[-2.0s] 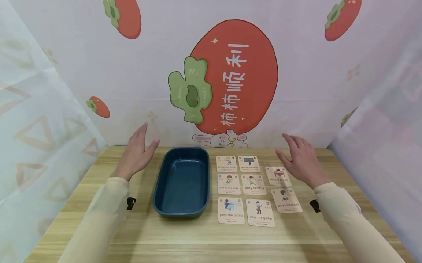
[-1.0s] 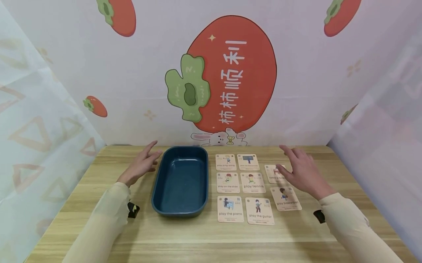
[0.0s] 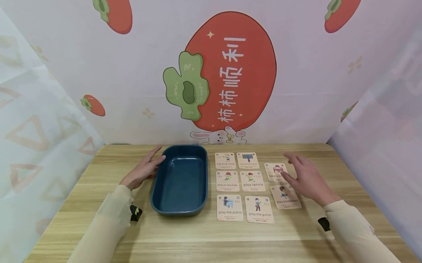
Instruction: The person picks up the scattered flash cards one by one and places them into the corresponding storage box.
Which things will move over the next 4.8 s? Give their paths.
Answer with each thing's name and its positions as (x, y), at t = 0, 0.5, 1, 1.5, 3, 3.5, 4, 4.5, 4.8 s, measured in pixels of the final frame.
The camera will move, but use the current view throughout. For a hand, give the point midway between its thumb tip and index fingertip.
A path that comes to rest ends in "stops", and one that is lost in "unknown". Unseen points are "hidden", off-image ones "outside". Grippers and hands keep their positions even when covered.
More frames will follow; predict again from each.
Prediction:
right hand: (284, 164) (289, 167) (290, 174) (290, 178) (287, 198) stops

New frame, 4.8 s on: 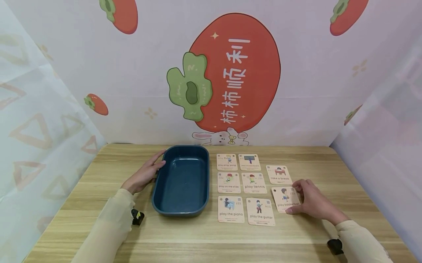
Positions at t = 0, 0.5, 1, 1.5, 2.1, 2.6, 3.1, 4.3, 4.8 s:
play basketball flash card: (287, 199) (288, 198) (288, 197) (288, 196) (286, 190) (279, 179) (261, 170) (232, 160) (220, 157)
right hand: (291, 200) (294, 197) (297, 193) (299, 190) (300, 191) (293, 181) (275, 173) (243, 163) (232, 159)

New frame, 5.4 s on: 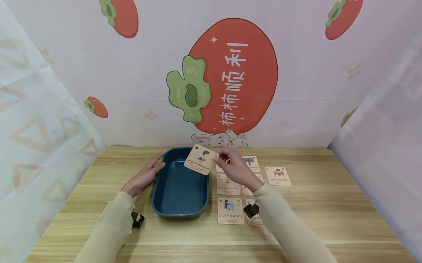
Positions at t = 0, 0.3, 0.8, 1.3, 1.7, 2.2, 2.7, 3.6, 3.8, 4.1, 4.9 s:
play basketball flash card: (201, 159) (195, 161) (189, 166) (189, 172) (194, 178) (196, 176) (190, 188) stops
right hand: (215, 161) (208, 162) (203, 166) (201, 171) (203, 174) (204, 175) (203, 174) (221, 175) (226, 175) (235, 174) (259, 170)

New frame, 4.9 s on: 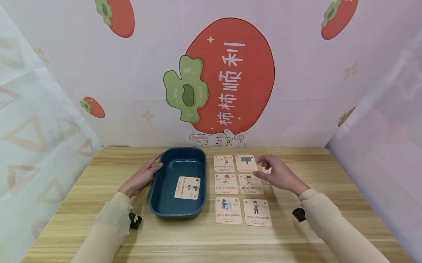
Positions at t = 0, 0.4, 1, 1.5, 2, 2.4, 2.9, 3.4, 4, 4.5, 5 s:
right hand: (257, 170) (267, 170) (274, 173) (279, 176) (279, 177) (279, 178) (280, 179) (286, 175) (290, 175) stops

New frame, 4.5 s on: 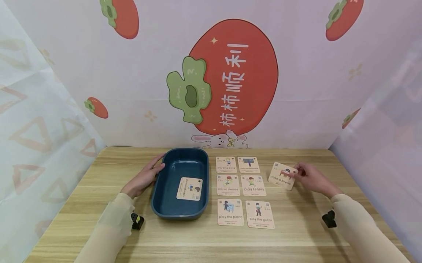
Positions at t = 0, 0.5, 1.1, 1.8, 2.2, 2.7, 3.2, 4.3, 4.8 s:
take a break flash card: (282, 176) (283, 175) (282, 165) (276, 158) (273, 153) (265, 153) (251, 151) (225, 155) (214, 162)
right hand: (294, 176) (294, 174) (294, 165) (288, 158) (286, 155) (277, 154) (263, 152) (237, 156) (225, 161)

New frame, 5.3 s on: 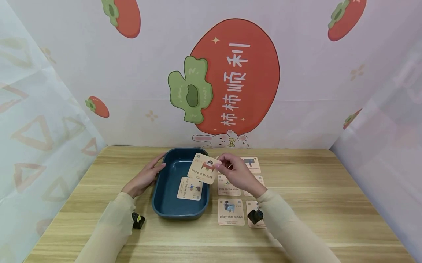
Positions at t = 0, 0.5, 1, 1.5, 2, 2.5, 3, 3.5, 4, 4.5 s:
take a break flash card: (204, 168) (199, 175) (197, 180) (200, 183) (196, 187) (193, 189) (189, 193) stops
right hand: (215, 167) (209, 173) (206, 178) (205, 181) (203, 184) (205, 182) (209, 181) (219, 181) (229, 179) (241, 182)

